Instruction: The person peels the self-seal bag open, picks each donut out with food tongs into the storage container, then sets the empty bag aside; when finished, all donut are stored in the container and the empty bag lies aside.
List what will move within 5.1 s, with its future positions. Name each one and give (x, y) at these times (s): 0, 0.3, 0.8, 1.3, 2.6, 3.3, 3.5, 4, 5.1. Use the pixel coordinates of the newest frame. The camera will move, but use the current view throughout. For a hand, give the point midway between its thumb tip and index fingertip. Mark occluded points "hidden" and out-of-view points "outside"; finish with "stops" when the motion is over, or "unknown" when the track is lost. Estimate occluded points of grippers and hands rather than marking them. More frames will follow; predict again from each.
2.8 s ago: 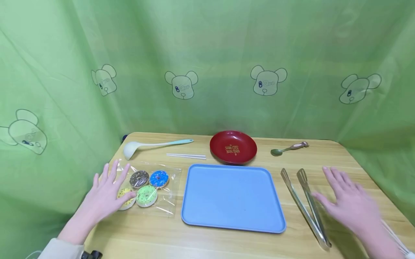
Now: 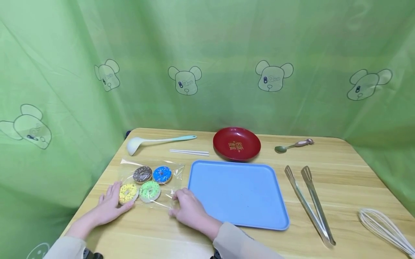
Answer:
right hand: (182, 205) (181, 207) (184, 204) (194, 199) (190, 193) (189, 189) (183, 190) (193, 191) (188, 180)

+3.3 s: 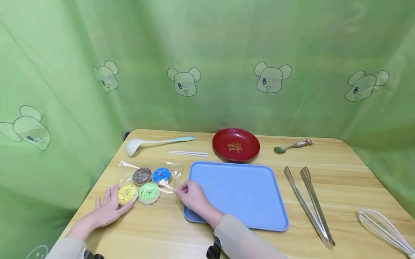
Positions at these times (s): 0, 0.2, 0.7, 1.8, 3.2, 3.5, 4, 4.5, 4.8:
right hand: (188, 190) (183, 191) (193, 192) (187, 181) (188, 175) (191, 175) (196, 176) (189, 172) (191, 171)

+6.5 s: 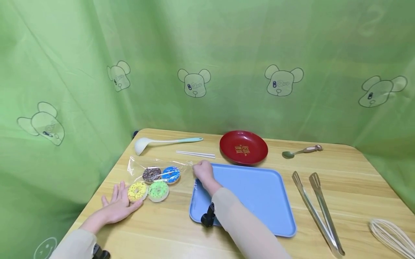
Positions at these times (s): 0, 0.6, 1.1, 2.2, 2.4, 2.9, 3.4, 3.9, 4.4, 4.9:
left hand: (147, 191) (145, 191) (145, 191) (140, 191) (149, 188) (173, 185) (186, 186) (189, 184) (188, 182) (188, 180)
right hand: (207, 170) (199, 166) (209, 165) (205, 169) (210, 167) (232, 167) (278, 176) (325, 191) (336, 203) (332, 211)

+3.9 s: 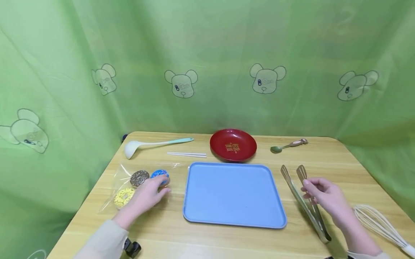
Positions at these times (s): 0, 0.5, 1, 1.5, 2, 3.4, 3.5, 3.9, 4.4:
metal food tongs: (306, 203) (306, 203) (306, 203) (301, 192) (273, 180) (192, 191) (190, 190) (185, 188) (183, 188)
left hand: (181, 184) (180, 182) (180, 180) (177, 179) (171, 181) stops
right hand: (311, 181) (321, 192) (318, 200) (315, 195) (289, 185) (207, 192) (205, 190) (201, 187) (200, 188)

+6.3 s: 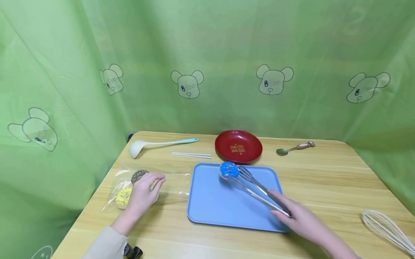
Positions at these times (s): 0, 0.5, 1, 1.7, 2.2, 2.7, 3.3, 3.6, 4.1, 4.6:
metal food tongs: (259, 193) (282, 197) (288, 203) (301, 202) (294, 194) (268, 190) (237, 188) (224, 187) (207, 192) (198, 193)
blue frosted donut: (229, 171) (252, 172) (258, 177) stops
right hand: (277, 199) (302, 205) (306, 210) (316, 209) (311, 203) (288, 198) (256, 195) (244, 194) (228, 196) (220, 197)

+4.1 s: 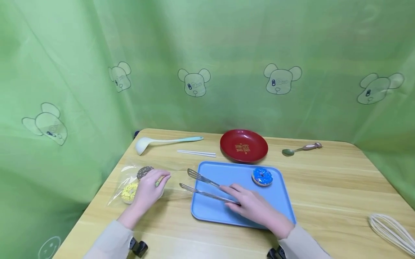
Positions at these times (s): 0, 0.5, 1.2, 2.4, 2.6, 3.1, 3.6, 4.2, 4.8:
metal food tongs: (211, 190) (202, 191) (193, 190) (182, 191) (182, 191) (192, 188) (198, 187) (215, 189) (242, 192)
green frosted donut: hidden hidden hidden (148, 189) (148, 189) (160, 181) (168, 179) (183, 178) (208, 176)
left hand: (181, 175) (179, 176) (179, 181) (184, 184) (181, 185) (177, 184) (178, 182) (181, 179) (183, 181)
right hand: (232, 195) (224, 196) (212, 193) (202, 192) (202, 192) (210, 190) (217, 190) (235, 194) (263, 200)

